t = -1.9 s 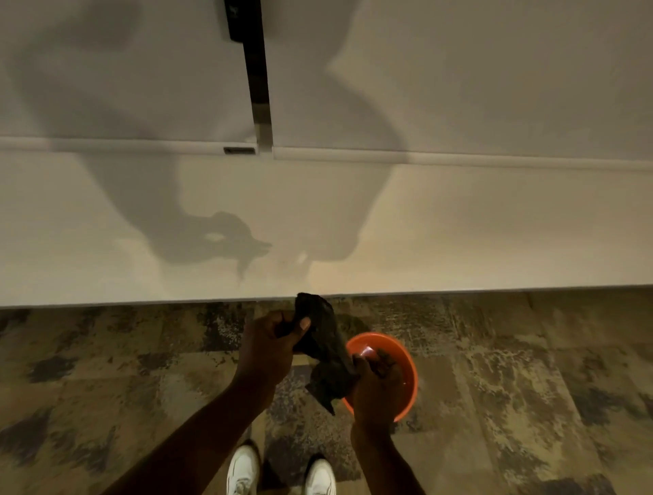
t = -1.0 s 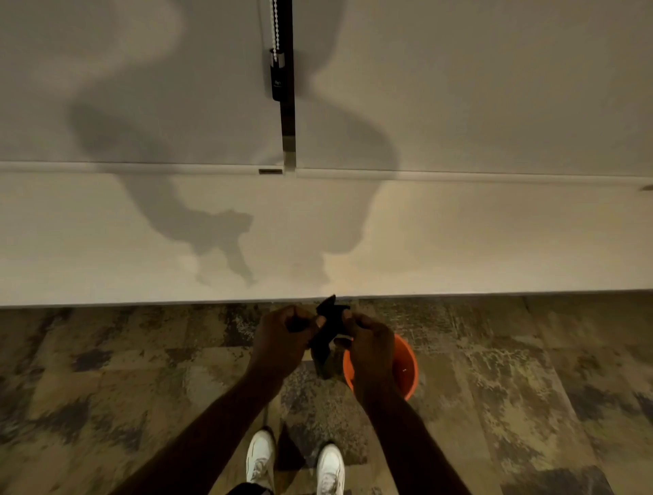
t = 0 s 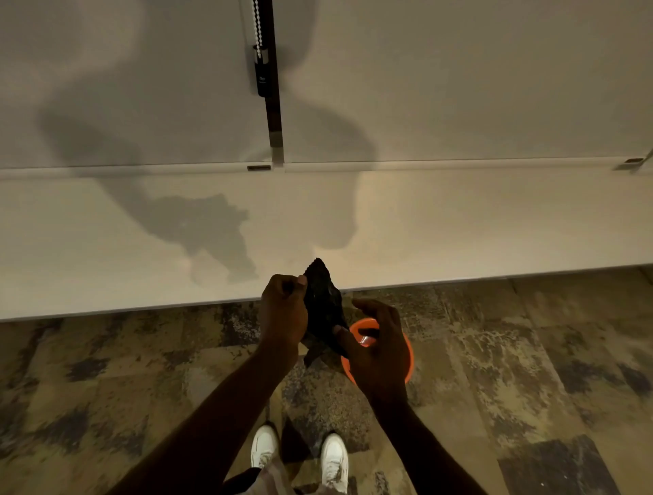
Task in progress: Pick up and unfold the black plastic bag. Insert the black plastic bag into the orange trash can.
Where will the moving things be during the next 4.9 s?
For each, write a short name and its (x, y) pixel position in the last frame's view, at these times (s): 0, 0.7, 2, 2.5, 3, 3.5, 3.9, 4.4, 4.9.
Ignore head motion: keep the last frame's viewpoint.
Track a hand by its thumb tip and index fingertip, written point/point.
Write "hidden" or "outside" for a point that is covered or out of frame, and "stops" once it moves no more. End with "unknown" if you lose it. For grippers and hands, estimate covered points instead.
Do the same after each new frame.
black plastic bag: (322, 306) (316, 316) (318, 328) (317, 322) (310, 335) (303, 361) (306, 396) (332, 367) (329, 382)
left hand: (299, 275)/(303, 285) (285, 262)/(293, 295) (314, 303)/(307, 303) (255, 305)/(263, 305) (229, 306)/(234, 305) (262, 280)/(278, 290) (270, 313)/(280, 306) (306, 323)/(297, 330) (321, 326)/(311, 329)
right hand: (337, 326)/(356, 304) (332, 322)/(348, 337) (327, 333)/(339, 343) (381, 321)/(386, 329) (375, 345)/(378, 335) (357, 372)/(353, 374) (308, 326)/(289, 338) (331, 318)/(334, 318) (334, 316)/(331, 311)

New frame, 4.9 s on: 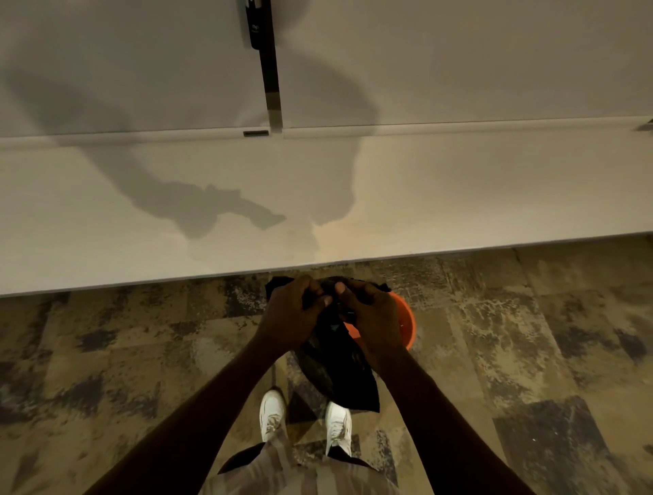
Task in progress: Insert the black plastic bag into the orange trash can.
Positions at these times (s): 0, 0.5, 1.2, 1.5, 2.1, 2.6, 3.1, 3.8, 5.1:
black plastic bag: (335, 352) (325, 317) (305, 349) (314, 334) (329, 322) (323, 316) (329, 309) (337, 309) (336, 332)
left hand: (326, 298)/(315, 301) (270, 267)/(269, 275) (282, 301)/(292, 295) (288, 277)/(301, 307) (308, 277)/(310, 284) (293, 267)/(298, 272) (287, 263)/(283, 275) (328, 281)/(343, 260) (321, 290)/(328, 286)
right hand: (339, 287)/(335, 283) (369, 312)/(373, 313) (337, 300)/(334, 298) (348, 298)/(347, 295) (367, 315)/(364, 308) (341, 306)/(358, 279) (387, 270)/(383, 275) (342, 285)/(346, 284) (343, 288)/(347, 283)

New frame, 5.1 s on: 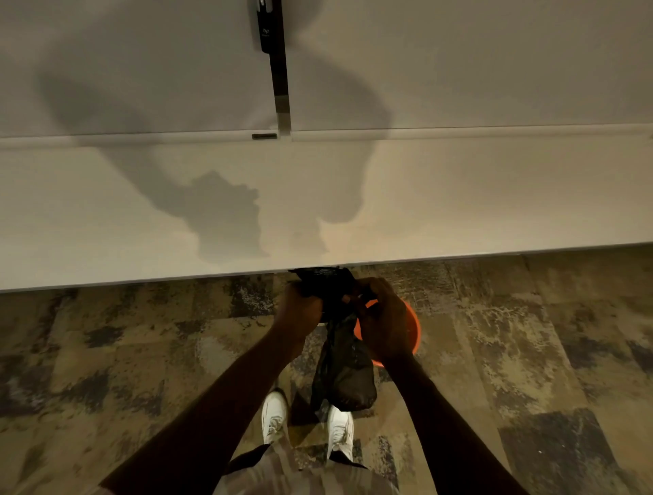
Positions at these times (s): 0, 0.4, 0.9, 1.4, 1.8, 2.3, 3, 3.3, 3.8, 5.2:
black plastic bag: (340, 339) (334, 347) (336, 333) (330, 337) (335, 338) (335, 307) (346, 333) (359, 325) (338, 333) (337, 330)
left hand: (325, 296)/(333, 291) (325, 287)/(333, 294) (319, 294)/(327, 295) (317, 302)/(321, 301) (319, 303)/(321, 310) (319, 273)/(332, 270) (252, 294)/(258, 292) (342, 298)/(338, 312) (316, 303)/(323, 315) (268, 273)/(284, 284)
right hand: (348, 295)/(352, 290) (359, 293)/(355, 296) (358, 292)/(357, 295) (358, 299)/(357, 303) (362, 300)/(357, 304) (375, 305)/(376, 314) (402, 316)/(393, 316) (367, 301)/(369, 289) (349, 325)/(349, 294) (405, 328)/(395, 331)

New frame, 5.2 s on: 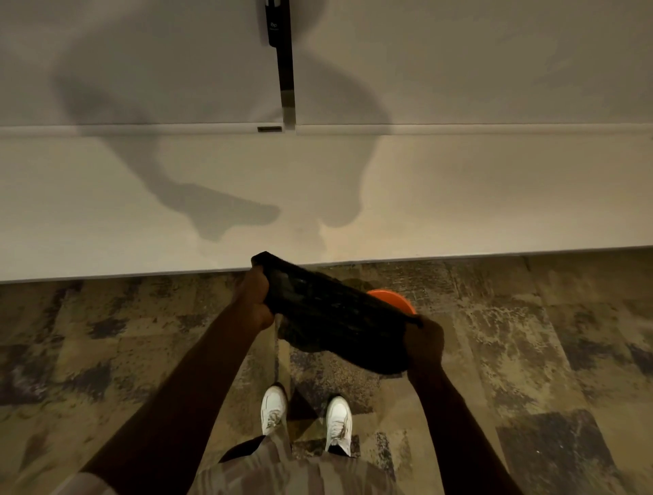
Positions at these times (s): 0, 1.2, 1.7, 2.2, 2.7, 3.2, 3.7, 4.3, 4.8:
black plastic bag: (337, 318) (346, 262) (340, 299) (343, 324) (338, 320) (345, 321) (334, 318) (341, 318) (343, 323)
left hand: (271, 262)/(286, 273) (248, 231)/(256, 227) (278, 296)/(279, 292) (318, 307)/(310, 298) (289, 291)/(294, 288) (322, 318)/(318, 293) (279, 279)/(285, 282) (294, 288)/(298, 281) (325, 313)/(318, 299)
right hand: (404, 318)/(394, 320) (423, 256)/(417, 250) (404, 315)/(402, 309) (381, 303)/(377, 300) (386, 330)/(380, 322) (387, 298)/(371, 300) (358, 310)/(358, 307) (375, 307)/(373, 309) (387, 299)/(373, 301)

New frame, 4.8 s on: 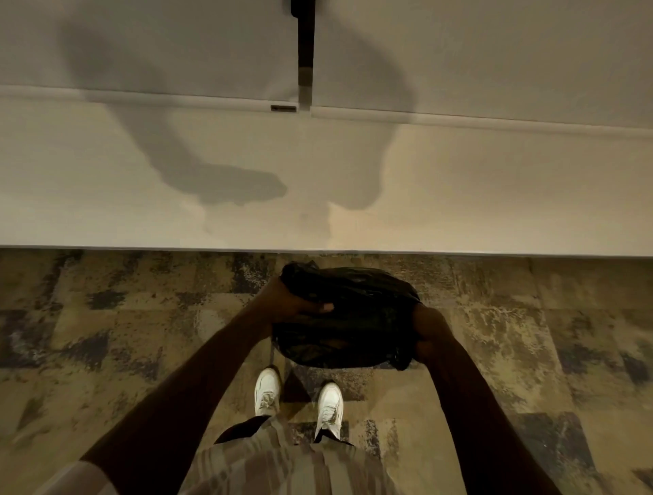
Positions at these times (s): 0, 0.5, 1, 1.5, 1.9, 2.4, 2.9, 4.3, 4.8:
black plastic bag: (347, 316) (341, 319) (345, 324) (344, 332) (342, 330) (342, 329) (331, 349) (357, 316) (367, 326)
left hand: (330, 306)/(324, 290) (275, 285)/(269, 294) (279, 299)/(276, 301) (275, 292)/(270, 301) (287, 300)/(270, 301) (267, 297)/(257, 299) (308, 295)/(311, 291) (310, 244)/(310, 229) (306, 276)/(312, 267)
right hand: (393, 295)/(379, 296) (402, 319)/(402, 323) (394, 311)/(395, 307) (411, 327)/(419, 334) (399, 321)/(412, 334) (393, 322)/(398, 332) (373, 328)/(383, 308) (434, 338)/(436, 324) (412, 369)/(417, 359)

